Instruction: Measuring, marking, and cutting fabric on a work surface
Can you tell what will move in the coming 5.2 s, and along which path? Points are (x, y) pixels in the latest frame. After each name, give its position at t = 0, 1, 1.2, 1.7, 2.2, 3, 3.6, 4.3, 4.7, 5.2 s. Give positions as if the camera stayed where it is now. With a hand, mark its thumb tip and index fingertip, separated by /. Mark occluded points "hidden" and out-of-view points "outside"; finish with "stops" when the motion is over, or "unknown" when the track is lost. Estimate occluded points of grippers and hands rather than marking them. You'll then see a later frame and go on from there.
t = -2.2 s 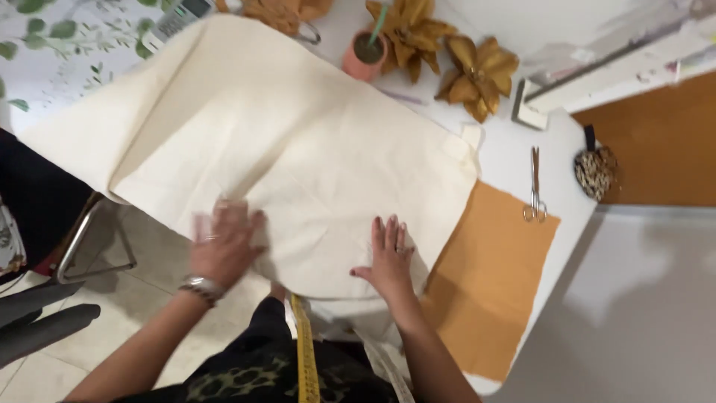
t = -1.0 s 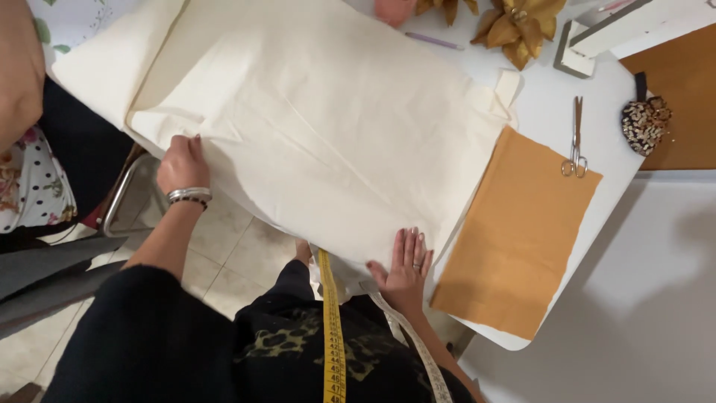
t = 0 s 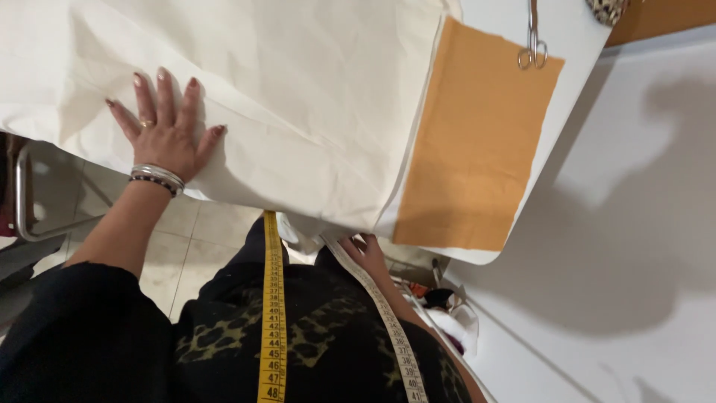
large cream fabric sheet: (229, 84) (290, 103) (295, 107) (273, 93) (247, 74) stops
orange fabric piece: (474, 140) (474, 140) (474, 140) (474, 140) (474, 140) (489, 130) (496, 158) (555, 219) (476, 237) (48, 36)
small cream fabric rectangle: hidden hidden hidden hidden hidden (533, 151) (533, 151) (533, 151) (533, 151) (463, 147)
left hand: (224, 126)/(191, 77) (228, 127)/(193, 73) (229, 126)/(193, 77) (229, 129)/(195, 78) (231, 135)/(203, 86) (323, 173)/(318, 137) (419, 214)/(419, 195) (535, 296)/(553, 281) (499, 239)/(507, 222) (116, 105)/(91, 33)
right hand: (344, 240)/(355, 226) (369, 241)/(367, 241) (376, 238)/(377, 252) (377, 242)/(375, 250) (402, 221)/(412, 202) (490, 202)/(492, 197) (441, 240)/(422, 221) (565, 214)/(573, 192) (524, 261)/(526, 238) (486, 196)/(507, 194)

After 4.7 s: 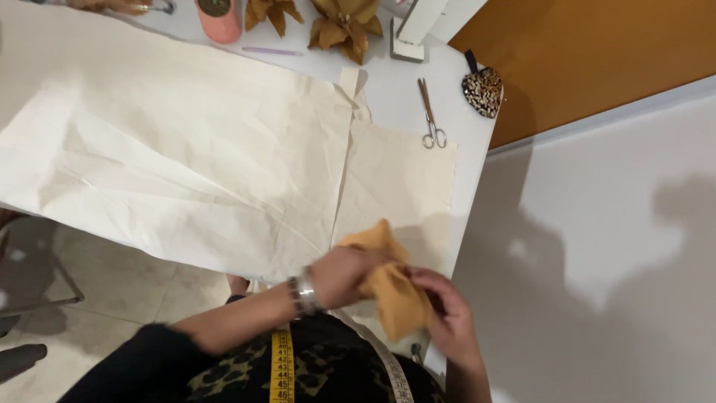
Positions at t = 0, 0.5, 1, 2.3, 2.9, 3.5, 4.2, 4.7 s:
orange fabric piece: (389, 285) (54, 132) (110, 163) stops
small cream fabric rectangle: (397, 190) (392, 217) (450, 279) (279, 201) (278, 187) (273, 173) stops
left hand: (391, 276)/(397, 261) (86, 172)/(81, 125) (222, 258)/(220, 217) (232, 190)/(221, 179) (228, 151)/(223, 139) (228, 140)/(225, 133) (225, 173)/(210, 155) (207, 209)/(200, 200)
right hand: (419, 297)/(416, 276) (420, 261)/(443, 260) (502, 266)/(492, 253) (336, 257)/(342, 254) (341, 207)/(348, 199) (338, 200)/(344, 196) (338, 215)/(343, 213) (328, 250)/(336, 245)

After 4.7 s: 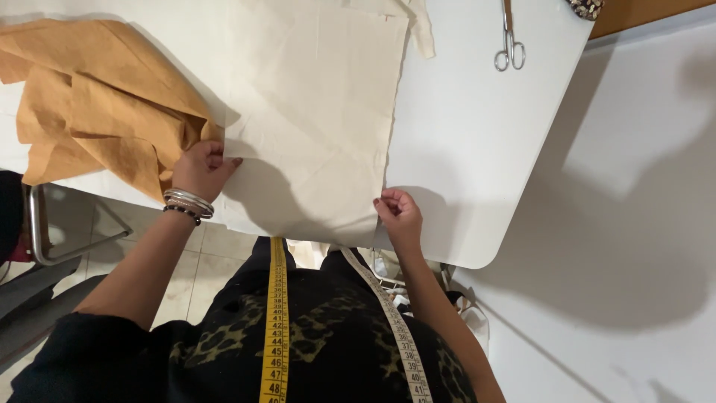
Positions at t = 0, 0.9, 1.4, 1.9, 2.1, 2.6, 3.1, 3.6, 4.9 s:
small cream fabric rectangle: (308, 123) (311, 129) (312, 139) (308, 132) (307, 133) (306, 133) (305, 130) (324, 129) (318, 132)
cream fabric scraps: (422, 25) (422, 25) (422, 25) (422, 25) (422, 25) (422, 25) (422, 25) (422, 25) (411, 4)
left hand: (237, 162)/(227, 150) (239, 241)/(223, 227) (257, 249)/(234, 230) (244, 234)/(214, 215) (247, 227)/(229, 217) (239, 232)/(227, 212) (230, 225)/(220, 207) (335, 118)/(328, 81) (353, 105)/(341, 65)
right hand: (375, 202)/(383, 195) (352, 260)/(362, 248) (364, 260)/(366, 257) (366, 253)/(369, 246) (366, 248)/(370, 246) (362, 253)/(366, 250) (367, 240)/(372, 240) (386, 126)/(396, 124) (428, 17)/(427, 12)

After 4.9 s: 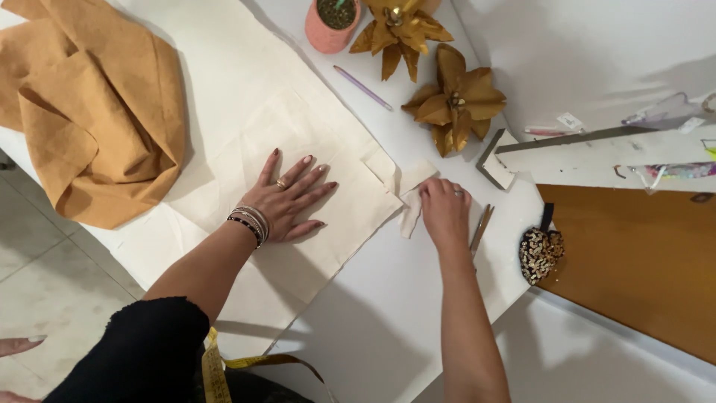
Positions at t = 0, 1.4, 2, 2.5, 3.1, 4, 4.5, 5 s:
metal scissors: (480, 233) (470, 252) (466, 266) (438, 245) (410, 189) (398, 178) stops
cream fabric scraps: (415, 188) (418, 217) stops
left hand: (321, 225)/(333, 186) (320, 225)/(333, 184) (323, 224)/(337, 183) (298, 207)/(314, 168) stops
right hand: (423, 196)/(424, 192) (457, 280)/(464, 273) (453, 297)/(468, 286) (414, 271)/(422, 258) (410, 219)/(424, 214) (395, 211)/(410, 207) (389, 207)/(404, 208) (388, 208)/(405, 208)

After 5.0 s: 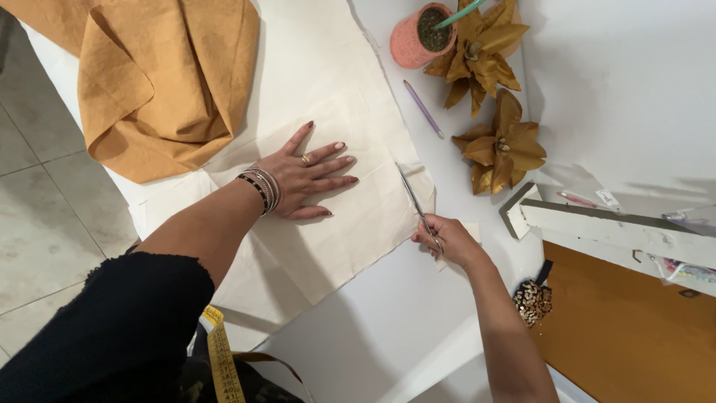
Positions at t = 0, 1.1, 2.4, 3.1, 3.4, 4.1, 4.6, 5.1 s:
metal scissors: (417, 206) (414, 198) (405, 185) (402, 180) (402, 178) (398, 169) (396, 163) (388, 258)
right hand: (409, 237)/(424, 241) (406, 226)/(420, 234) (395, 213)/(409, 221) (392, 202)/(405, 211) (392, 206)/(408, 214) (385, 194)/(402, 204) (383, 191)/(402, 200) (365, 292)/(386, 290)

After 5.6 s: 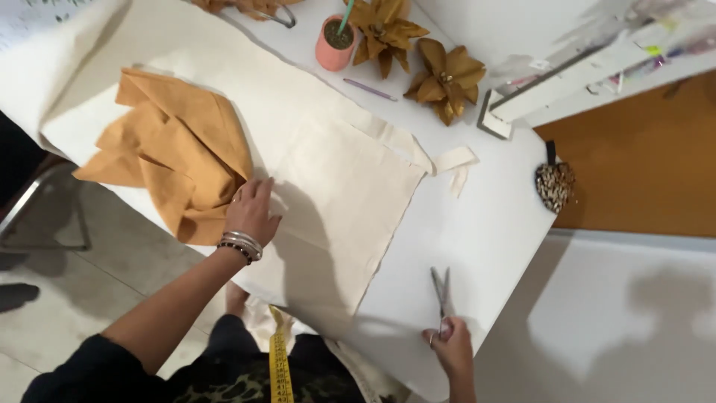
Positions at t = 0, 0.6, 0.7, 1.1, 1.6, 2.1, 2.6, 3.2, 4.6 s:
large cream fabric sheet: (241, 106) (241, 106) (241, 106) (241, 106) (241, 106) (241, 106) (241, 106) (248, 119) (230, 205)
orange fabric piece: (177, 151) (177, 151) (177, 151) (177, 151) (177, 151) (177, 151) (177, 151) (193, 167) (259, 154)
small cream fabric rectangle: (333, 218) (319, 232) (331, 239) (323, 245) (322, 225) (317, 223) (324, 229) (321, 227) (368, 229)
left hand: (282, 219)/(273, 178) (270, 221)/(267, 199) (276, 222)/(288, 211) (277, 226)/(299, 214) (254, 275)/(274, 262) (259, 310)/(282, 285) (202, 177)/(180, 123) (187, 134)/(197, 102) (295, 230)/(317, 190)
right hand: (429, 333)/(444, 323) (357, 299)/(381, 289) (355, 300)/(375, 289) (355, 302)/(373, 290) (358, 303)/(373, 294) (346, 322)/(359, 316) (387, 239)/(401, 237) (396, 187)/(412, 170) (333, 273)/(355, 239)

